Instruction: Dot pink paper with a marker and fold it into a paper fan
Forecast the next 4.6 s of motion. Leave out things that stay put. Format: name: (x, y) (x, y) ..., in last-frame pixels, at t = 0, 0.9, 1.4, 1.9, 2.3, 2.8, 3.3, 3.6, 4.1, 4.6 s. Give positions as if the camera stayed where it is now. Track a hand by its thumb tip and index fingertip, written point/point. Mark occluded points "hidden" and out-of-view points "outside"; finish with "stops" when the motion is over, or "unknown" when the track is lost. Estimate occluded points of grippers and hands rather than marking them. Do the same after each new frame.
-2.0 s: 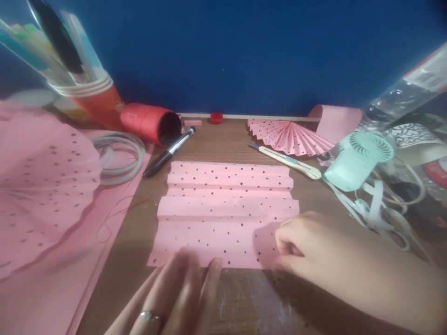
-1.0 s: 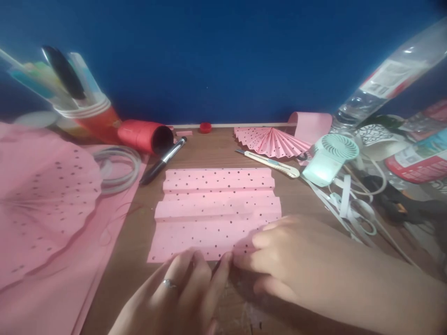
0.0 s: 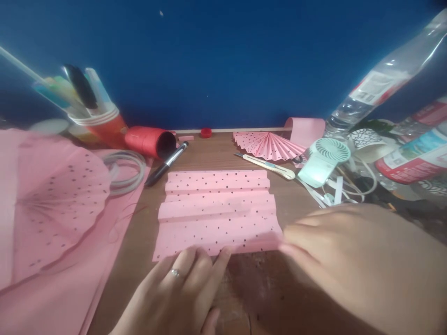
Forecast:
pink dotted paper sheet: (218, 214) (218, 218) (218, 215) (224, 217) (220, 214) (218, 214) (225, 213) (225, 213) (224, 215) (229, 213)
left hand: (220, 301)/(226, 258) (167, 283)/(170, 274) (218, 260)/(215, 261) (210, 263)/(217, 266) (203, 271)/(218, 266) (203, 289)/(217, 264) (214, 292)/(225, 264) (187, 296)/(203, 259) (181, 290)/(190, 276) (195, 273)/(209, 271)
right hand: (283, 247)/(301, 272) (234, 264)/(226, 255) (247, 258)/(240, 255) (254, 246)/(246, 247) (252, 254)/(239, 248) (262, 288)/(269, 231) (255, 274)/(260, 237) (240, 331)/(220, 247) (260, 258)/(278, 214) (255, 250)/(246, 249)

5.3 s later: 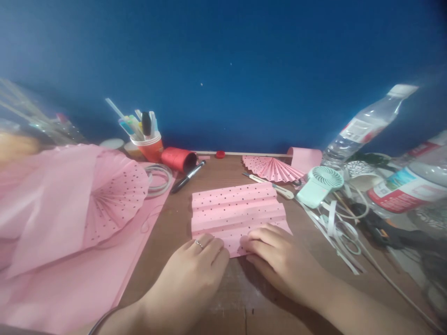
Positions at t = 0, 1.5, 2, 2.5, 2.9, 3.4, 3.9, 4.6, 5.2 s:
pink dotted paper sheet: (239, 220) hidden (255, 298) (248, 299) (256, 293) (253, 280) (246, 271) (250, 279) (255, 293)
left hand: (213, 265)/(220, 268) (233, 312)/(250, 260) (222, 248)/(222, 245) (217, 244)/(221, 240) (212, 246)/(214, 243) (211, 236)/(214, 230) (211, 231)/(216, 230) (216, 232)/(225, 232) (210, 249)/(223, 244)

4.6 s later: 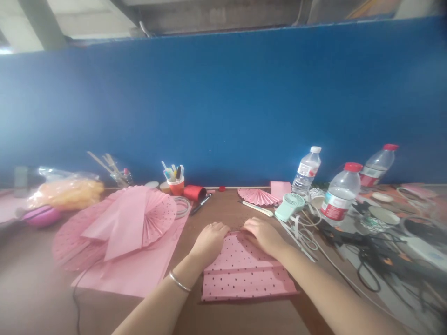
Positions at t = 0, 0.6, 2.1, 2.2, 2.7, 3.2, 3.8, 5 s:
pink dotted paper sheet: (244, 266) (247, 273) (250, 275) (249, 275) (249, 276) (251, 278) (252, 278) (254, 283)
left hand: (222, 234)/(228, 236) (218, 247)/(227, 246) (230, 247)/(229, 246) (229, 243)/(227, 247) (231, 241)/(233, 242) (229, 243)/(230, 244) (236, 244)/(236, 242) (239, 251)/(231, 254)
right hand: (246, 233)/(242, 233) (246, 236)/(244, 239) (250, 240)/(247, 237) (249, 241)/(247, 239) (251, 241)/(247, 240) (253, 242)/(247, 241) (249, 243)/(245, 238) (246, 252)/(249, 249)

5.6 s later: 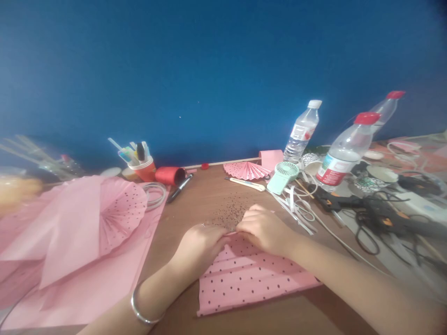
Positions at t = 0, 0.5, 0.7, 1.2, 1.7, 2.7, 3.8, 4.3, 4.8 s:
pink dotted paper sheet: (250, 270) (258, 273) (259, 276) (261, 283) (264, 260) (238, 258) (228, 263) (229, 272) (226, 266)
left hand: (228, 237)/(226, 243) (225, 235)/(229, 230) (226, 236)/(229, 234) (228, 236)/(230, 241) (214, 222)/(218, 220) (211, 223)/(215, 225) (216, 226)/(221, 229) (221, 231)/(223, 237) (219, 230)/(222, 231)
right hand: (239, 232)/(240, 238) (242, 230)/(241, 234) (241, 229)/(240, 235) (239, 234)/(238, 243) (239, 229)/(239, 236) (247, 225)/(248, 226) (240, 225)/(238, 215) (238, 227)/(241, 233) (241, 225)/(241, 228)

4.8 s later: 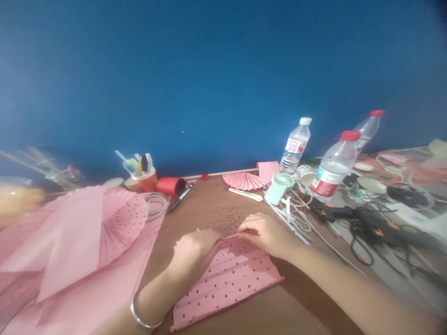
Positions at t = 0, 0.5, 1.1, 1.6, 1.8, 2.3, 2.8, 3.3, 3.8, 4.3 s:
pink dotted paper sheet: (225, 276) (227, 282) (232, 271) (235, 246) (236, 245) (232, 251) (232, 255) stops
left hand: (219, 240)/(221, 242) (223, 242)/(226, 248) (215, 236)/(216, 242) (198, 224)/(199, 228) (193, 218)/(195, 219) (218, 225)/(221, 225) (209, 232)/(214, 235) (212, 239)/(219, 241) (194, 248)/(198, 249) (206, 243)/(214, 244)
right hand: (239, 235)/(240, 238) (236, 239)/(238, 247) (256, 220)/(257, 228) (261, 212)/(260, 219) (260, 212)/(259, 217) (250, 223)/(248, 221) (248, 226)/(242, 228) (244, 232)/(238, 232) (257, 231)/(262, 236) (241, 239)/(240, 238)

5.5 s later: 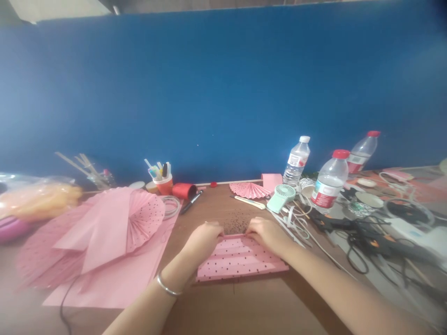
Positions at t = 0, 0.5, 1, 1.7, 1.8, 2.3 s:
pink dotted paper sheet: (237, 256) (239, 246) (238, 250) (237, 253) (237, 254) (238, 258)
left hand: (220, 236)/(222, 240) (208, 229)/(209, 234) unknown
right hand: (248, 233)/(248, 236) (258, 227)/(255, 229) (262, 230)/(258, 235) (241, 239)/(241, 234) (242, 239)/(242, 235) (244, 238)/(245, 240)

